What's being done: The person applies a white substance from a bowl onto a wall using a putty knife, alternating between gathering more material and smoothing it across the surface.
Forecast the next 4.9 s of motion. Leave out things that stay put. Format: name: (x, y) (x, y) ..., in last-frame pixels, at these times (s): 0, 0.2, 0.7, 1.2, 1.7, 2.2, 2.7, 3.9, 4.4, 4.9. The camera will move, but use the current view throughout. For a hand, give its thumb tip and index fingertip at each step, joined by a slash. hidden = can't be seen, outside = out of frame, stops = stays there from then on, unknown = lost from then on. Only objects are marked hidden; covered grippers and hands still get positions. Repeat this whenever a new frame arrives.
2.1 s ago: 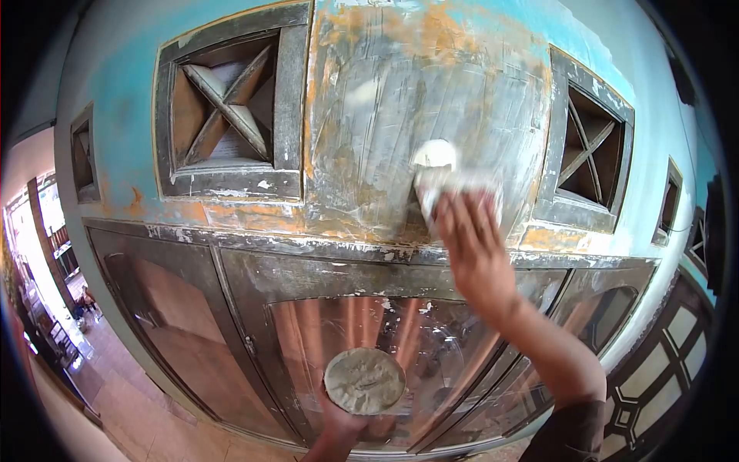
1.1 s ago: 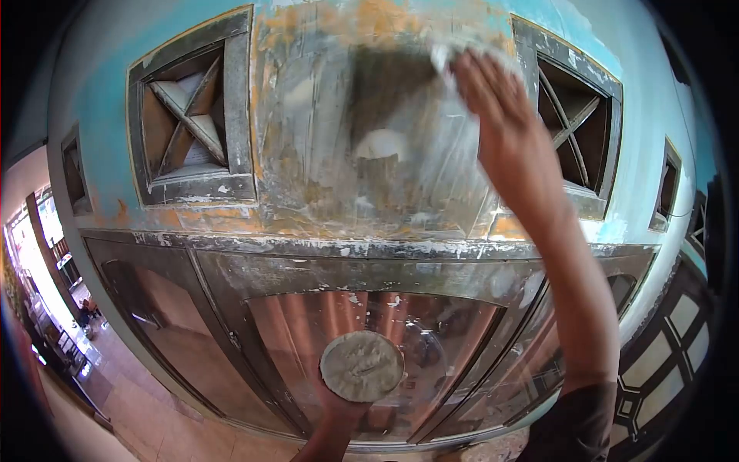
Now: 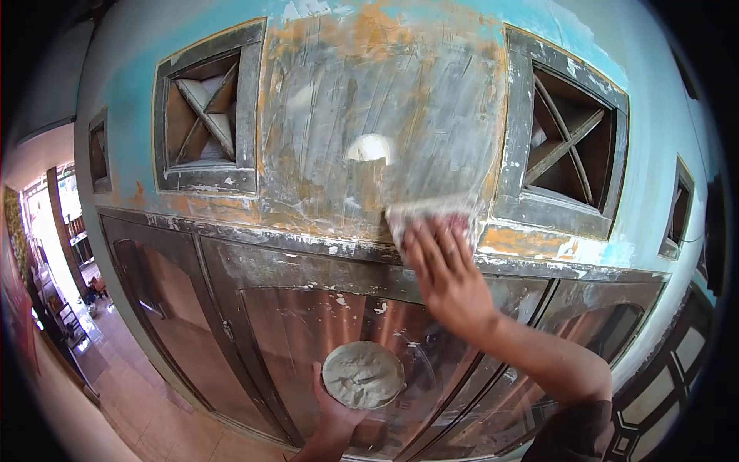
round bowl of white putty: (363, 375) (362, 373) (368, 376) (372, 378) (372, 381) (354, 374) (323, 360) (304, 355) (304, 356) (315, 362)
flat red putty scraper: (434, 225) (444, 154) (424, 229) (457, 119) (441, 97) (409, 116) (336, 200) (286, 211) (339, 237) (426, 105)
left hand: (315, 364)/(357, 351) (313, 363)/(355, 349) (320, 366)/(362, 352) (325, 368)/(365, 354) (326, 378)/(360, 363) (306, 369)/(345, 351) (279, 350)/(315, 334) (258, 337)/(301, 327) (260, 339)/(303, 331) (268, 341)/(315, 333)
right hand: (427, 272)/(416, 234) (445, 209)/(432, 162) (426, 280)/(408, 246) (456, 162)/(439, 123) (446, 130)/(427, 92) (408, 171)/(393, 124) (331, 253)/(311, 211) (281, 261)/(263, 218) (334, 285)/(318, 250) (430, 155)/(400, 113)

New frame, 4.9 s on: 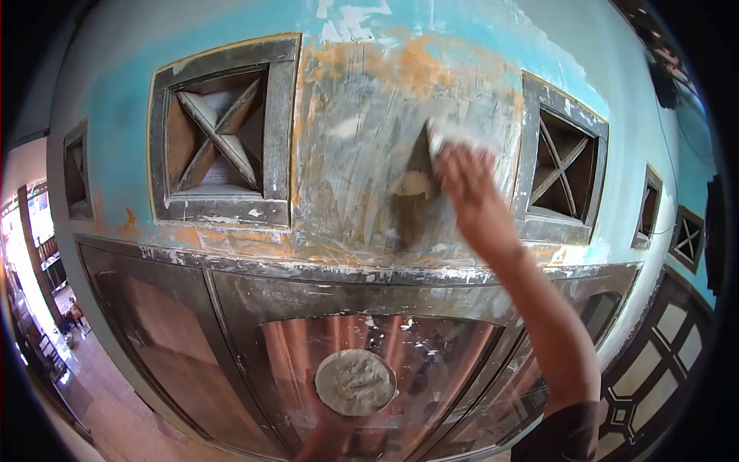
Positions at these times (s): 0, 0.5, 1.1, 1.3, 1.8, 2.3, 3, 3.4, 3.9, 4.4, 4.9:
round bowl of white putty: (356, 383) (378, 380) (392, 397) (404, 401) (410, 399) (413, 396) (417, 394) (416, 391) (414, 387) (410, 374) (377, 365)
flat red putty scraper: (464, 147) (508, 119) (474, 353) (471, 377) (452, 372) (446, 374) (458, 366) (463, 366) (467, 361) (476, 319) (468, 190)
left hand: (306, 371)/(349, 356) (331, 375)/(370, 356) (342, 394)/(382, 372) (355, 397)/(400, 376) (363, 395)/(404, 375) (368, 391)/(410, 370) (372, 389)/(414, 369) unknown
right hand: (463, 190)/(444, 154) (506, 154)/(497, 116) (494, 366)/(480, 351) (488, 385)/(479, 374) (466, 395)/(454, 385) (459, 402)/(445, 390) (471, 394)/(457, 382) (474, 392)/(462, 379) (478, 389)/(469, 375) (491, 354)/(480, 335) (483, 223)/(469, 207)

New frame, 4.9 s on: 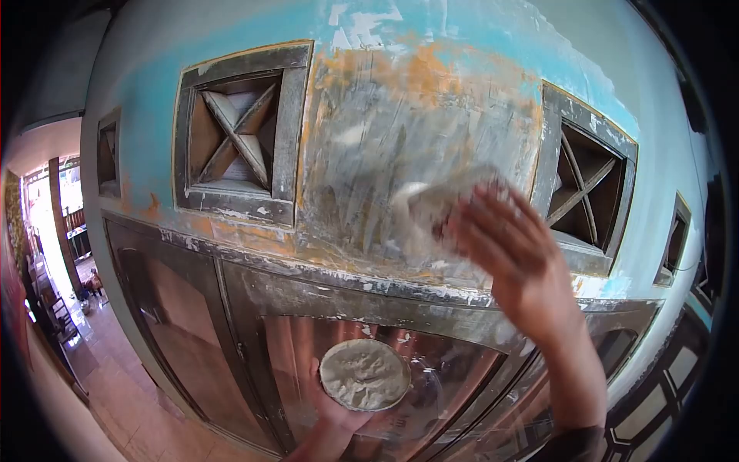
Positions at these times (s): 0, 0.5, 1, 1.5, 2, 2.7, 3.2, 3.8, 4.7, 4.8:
round bowl of white putty: (364, 374) (353, 379) (357, 377) (354, 374) (353, 374) (381, 383) (364, 380) (350, 382) (343, 383) (344, 384)
flat red putty scraper: (460, 206) (448, 39) (462, 38) (488, 39) (499, 40) (502, 51) (454, 23) (427, 82) (390, 115) (380, 152)
left hand: (312, 361)/(360, 345) (306, 359)/(359, 351) (311, 357)/(361, 350) (308, 355)/(355, 348) (309, 356)/(355, 347) (334, 360)/(385, 353) (319, 361)/(370, 354) (303, 365)/(351, 358) (295, 368)/(344, 359) (295, 368)/(343, 360)
right hand: (474, 243)/(458, 224) (462, 72)/(441, 53) (485, 75)/(448, 53) (506, 80)/(474, 57) (515, 82)/(481, 56) (515, 87)/(488, 61) (486, 50)/(446, 27) (443, 112)/(414, 82) (395, 156)/(367, 127) (390, 197)/(358, 167)

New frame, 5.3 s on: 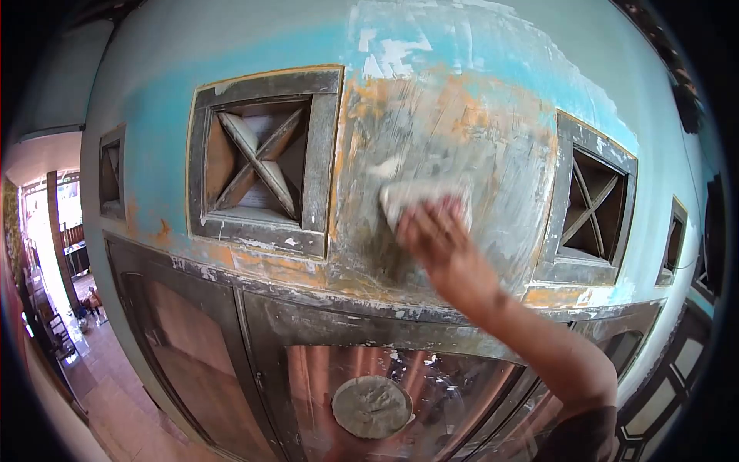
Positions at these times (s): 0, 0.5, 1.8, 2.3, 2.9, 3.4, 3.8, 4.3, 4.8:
round bowl of white putty: (372, 407) (383, 406) (408, 411) (407, 412) (387, 422) (381, 439) (382, 447) (384, 457) (372, 460)
flat red putty scraper: (427, 206) (476, 162) (525, 163) (544, 157) (450, 411) (424, 421) (411, 418) (389, 418) (392, 424)
left hand: (325, 397)/(371, 383) (335, 396)/(382, 381) (363, 402)/(402, 385) (374, 413)/(401, 389) (341, 410)/(384, 396) (334, 425)/(375, 415) (334, 430)/(376, 423) (342, 440)/(384, 433) (328, 443)/(372, 439)
right hand: (430, 250)/(405, 222) (473, 205)/(458, 170) (520, 202)/(505, 167) (546, 204)/(532, 163) (469, 391)/(465, 388) (427, 402)/(419, 404) (420, 403)/(413, 407) (399, 412)/(390, 413) (400, 418)/(393, 422)

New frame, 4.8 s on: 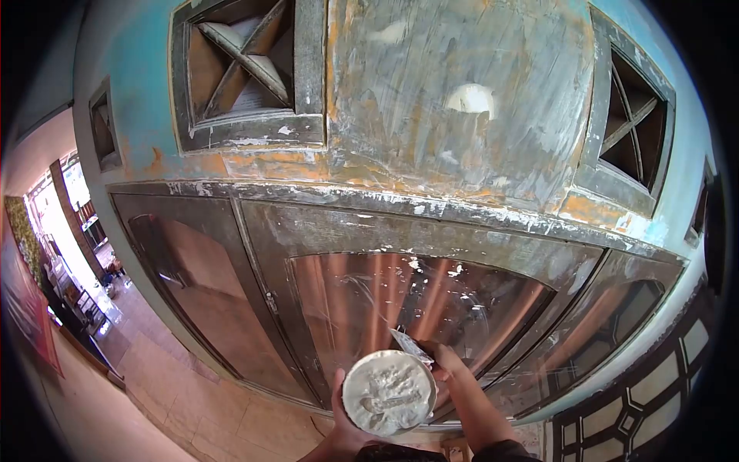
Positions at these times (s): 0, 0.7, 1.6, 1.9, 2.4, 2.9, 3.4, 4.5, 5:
round bowl of white putty: (388, 393) (378, 353) (405, 371) (405, 365) (412, 352) (424, 354) (418, 348) (421, 337) (430, 331)
flat red putty scraper: (412, 348) (470, 349) (429, 357) (448, 349) (467, 341) (471, 336) (478, 328) (489, 308) (555, 149)
left hand: (340, 372)/(389, 366) (325, 337)/(374, 322) (359, 347)/(404, 336) (361, 343)/(405, 332) (362, 332)/(414, 319) (373, 333)/(423, 319) (367, 330)/(415, 314) (364, 318)/(420, 303) (372, 310)/(431, 297)
right hand: (421, 341)/(413, 345) (488, 328)/(488, 319) (428, 341)/(426, 329) (449, 332)/(447, 319) (473, 319)/(474, 306) (471, 323)/(467, 307) (483, 302)/(475, 292) (505, 281)/(499, 274) (577, 134)/(582, 133)

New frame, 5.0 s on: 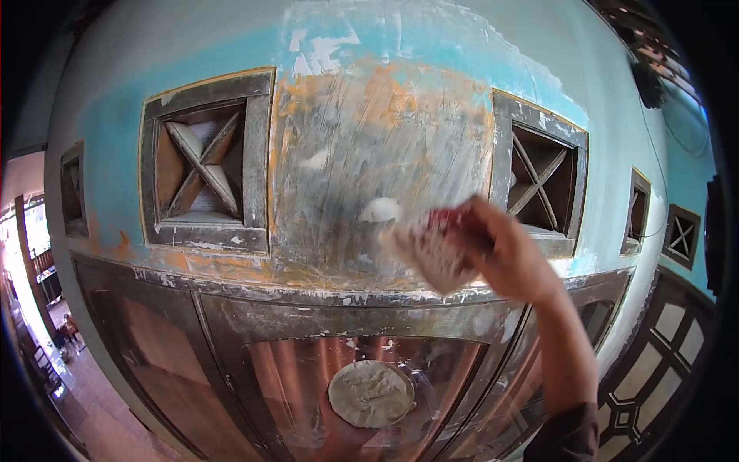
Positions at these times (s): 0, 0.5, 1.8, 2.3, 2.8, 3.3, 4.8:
round bowl of white putty: (371, 394) hidden hidden hidden (374, 398) (369, 396) (373, 423)
flat red putty scraper: (436, 248) (431, 75) (435, 111) (438, 93) (427, 175) (410, 167) (411, 400)
right hand: (454, 234)/(461, 230) (460, 93)/(452, 80) (450, 136)/(426, 111) (459, 113)/(435, 88) (455, 197)/(427, 169) (413, 207)/(397, 173) (414, 380)/(405, 381)

